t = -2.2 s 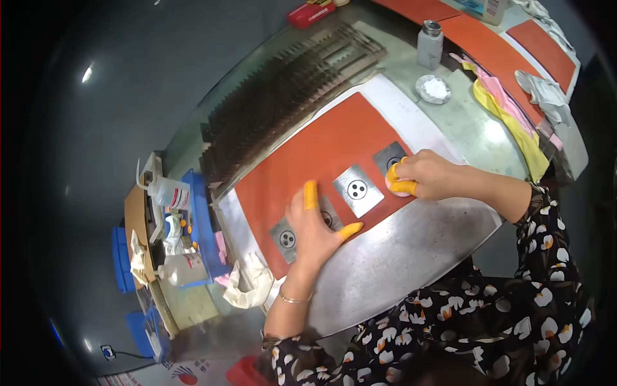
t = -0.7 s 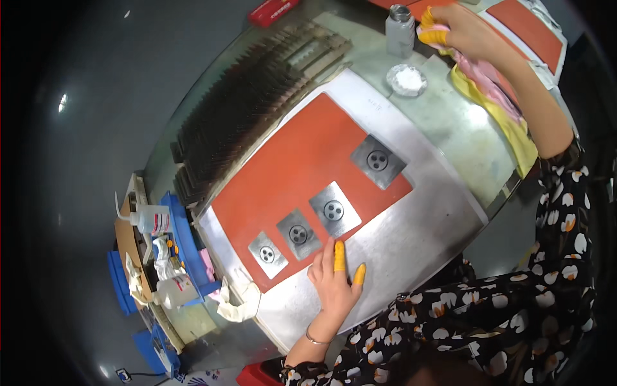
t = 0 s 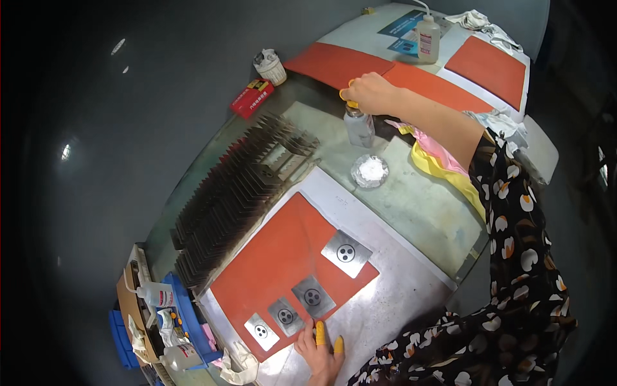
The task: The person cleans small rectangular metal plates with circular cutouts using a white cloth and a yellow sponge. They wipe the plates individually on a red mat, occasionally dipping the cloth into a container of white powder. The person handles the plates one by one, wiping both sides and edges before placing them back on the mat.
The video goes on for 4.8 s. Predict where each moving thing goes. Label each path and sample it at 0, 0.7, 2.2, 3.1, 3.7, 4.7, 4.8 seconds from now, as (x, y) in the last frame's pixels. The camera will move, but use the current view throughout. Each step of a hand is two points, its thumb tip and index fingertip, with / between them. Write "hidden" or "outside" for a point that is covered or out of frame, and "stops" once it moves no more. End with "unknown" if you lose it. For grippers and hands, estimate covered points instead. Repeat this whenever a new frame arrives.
pink cloth pad: (353, 104) (391, 141) (350, 254) (354, 257) (317, 273) (366, 265) (395, 248)
right hand: (358, 102)/(354, 97) (387, 152)/(384, 147) (310, 286)/(304, 284) (352, 261)/(356, 258) (315, 282)/(312, 280) (374, 275)/(373, 269) (360, 290)/(357, 286)

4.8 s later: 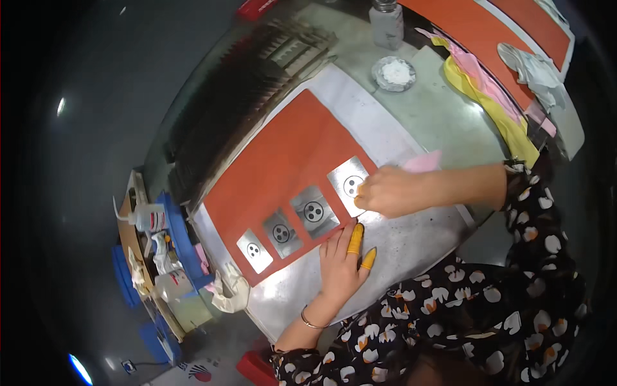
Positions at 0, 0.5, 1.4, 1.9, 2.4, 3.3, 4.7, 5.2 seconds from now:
pink cloth pad: (416, 166) (386, 177) (409, 135) (381, 148) (401, 164) (449, 121) stops
white cloth with round pad: (533, 73) (533, 73) (533, 73) (533, 73) (533, 73) (534, 75) (333, 305) (306, 329)
left hand: (371, 252)/(358, 229) (367, 252)/(358, 231) (372, 251)/(360, 229) (374, 250)/(358, 227) (370, 248)/(357, 227) (350, 215)/(321, 185) (342, 296)/(341, 283) (296, 328)/(249, 311)
right hand: (370, 209)/(367, 204) (390, 184)/(395, 178) (360, 172)/(358, 170) (341, 183)/(339, 181) (366, 206)/(363, 201) (504, 57)/(500, 34) (333, 313)/(311, 283) (270, 325)/(286, 319)

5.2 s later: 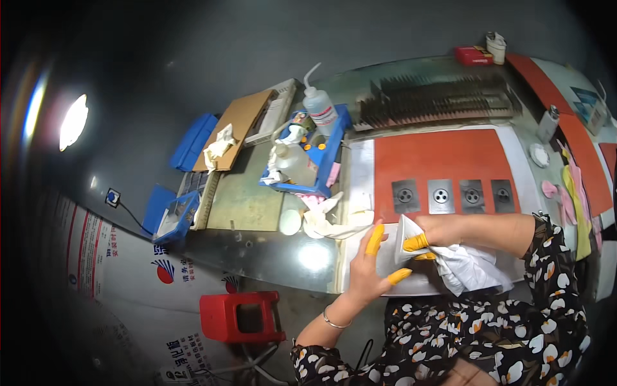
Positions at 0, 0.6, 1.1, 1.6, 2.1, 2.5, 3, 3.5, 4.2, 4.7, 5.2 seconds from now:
white cloth with round pad: (448, 261) (413, 246) (412, 244) (403, 257) (417, 261) (409, 247) (330, 160) (328, 146) (463, 213) (584, 262) (581, 265)
small tan scrap: hidden hidden hidden (323, 277) (294, 274) (272, 167) hidden hidden hidden hidden hidden
left hand: (410, 271)/(386, 227) (405, 268)/(374, 234) (351, 274)/(337, 249) (321, 300)/(321, 286) (293, 283)/(293, 275) (272, 175)/(267, 164) (316, 165)/(295, 157) (310, 169)/(292, 163) (321, 155)/(294, 144) (571, 224)/(574, 223) (569, 233)/(575, 220)
right hand: (402, 248)/(410, 256) (383, 258)/(379, 238) (388, 209)/(381, 203) (389, 226)/(384, 219) (394, 234)/(388, 228) (388, 204)/(380, 201) (324, 114)/(312, 122) (311, 107)/(300, 114) (452, 183)/(439, 185) (569, 236)/(578, 233) (572, 259)/(577, 253)

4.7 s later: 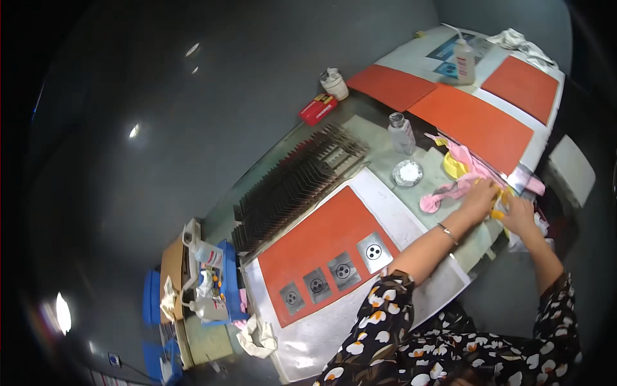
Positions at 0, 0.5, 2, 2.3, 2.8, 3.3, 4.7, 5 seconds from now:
metal plate with round emblem: (374, 252) (374, 252) (374, 252) (374, 252) (374, 252) (374, 252) (393, 257) (399, 262)
metal plate with round emblem: (344, 271) (344, 271) (344, 271) (344, 271) (344, 271) (344, 271) (344, 271) (342, 240)
white cloth with round pad: (525, 230) (514, 254) (374, 313) (346, 301) (446, 277) (448, 260) (469, 279) (471, 279)
red rubber mat: (323, 253) (323, 253) (323, 253) (323, 253) (337, 251) (325, 236) stops
left hand: (491, 201)/(495, 196) (488, 219)/(488, 201) (315, 336)/(305, 322) (301, 334)/(291, 321) (300, 321)/(278, 306) (368, 259)/(348, 218) (407, 270)/(388, 234) (361, 259)/(334, 223)
right hand: (496, 212)/(507, 200) (502, 247)/(506, 235) (327, 303)/(328, 290) (295, 289)/(296, 281) (436, 227)/(422, 229) (433, 214)/(425, 224) (468, 238)/(464, 239) (472, 240)/(465, 241)

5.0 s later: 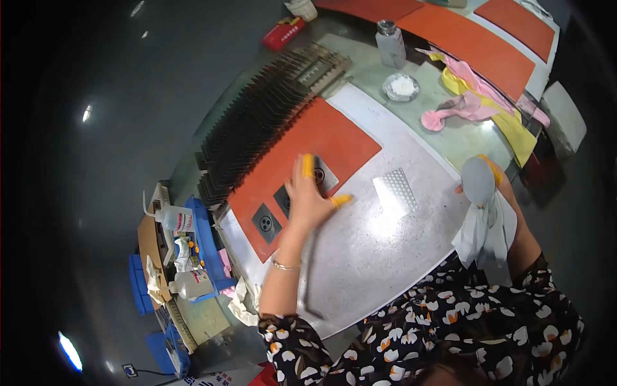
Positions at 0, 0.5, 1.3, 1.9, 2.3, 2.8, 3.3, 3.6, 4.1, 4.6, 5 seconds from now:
metal plate with round emblem: (321, 176) (358, 211) (366, 224) stops
metal plate with round emblem: (284, 200) (284, 200) (319, 246) (323, 253) stops
metal plate with round emblem: (266, 223) (266, 223) (266, 223) (267, 229) (283, 281) (288, 283) stops
white cloth with round pad: (483, 214) (483, 214) (483, 214) (486, 213) (483, 215) (490, 225) (455, 205) (446, 199) (459, 218) (472, 235) (416, 232)
left hand: (347, 197)/(308, 157) (371, 232)/(337, 188) (334, 259)/(301, 225) (282, 237)/(253, 207) (299, 294)/(259, 272) (400, 215)/(383, 175) (433, 255)/(414, 229) (437, 256)/(415, 235) (433, 259)/(415, 236) (402, 277)/(385, 255) (398, 275)/(377, 254)
right hand: (481, 168)/(472, 169) (485, 162)/(473, 167) (481, 166)/(471, 164) (485, 162)/(475, 165) (477, 166)/(469, 165) (484, 172)/(474, 173) (397, 197)/(400, 178) (383, 188)/(388, 176) (401, 204)/(409, 192) (418, 229)/(427, 215) (363, 214)/(364, 203)

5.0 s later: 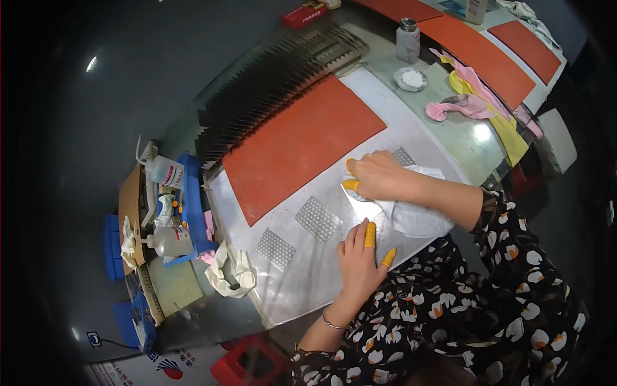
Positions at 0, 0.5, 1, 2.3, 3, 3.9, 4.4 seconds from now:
metal plate with round emblem: (402, 158) (402, 158) (402, 158) (402, 158) (402, 158) (402, 158) (413, 180)
white cloth with round pad: (413, 210) (426, 234) (371, 231) (343, 244) hidden (418, 277) (481, 216)
left hand: (389, 253)/(372, 228) (377, 265)/(357, 237) (356, 269)/(333, 247) (304, 288)/(286, 269) (368, 264)/(361, 238) (339, 246)/(303, 212) (418, 200)/(397, 152)
right hand: (364, 186)/(365, 176) (372, 214)/(381, 203) (317, 217)/(320, 205) (275, 234)/(278, 220) (289, 222)/(291, 217) (373, 285)/(374, 273) (467, 187)/(467, 187)

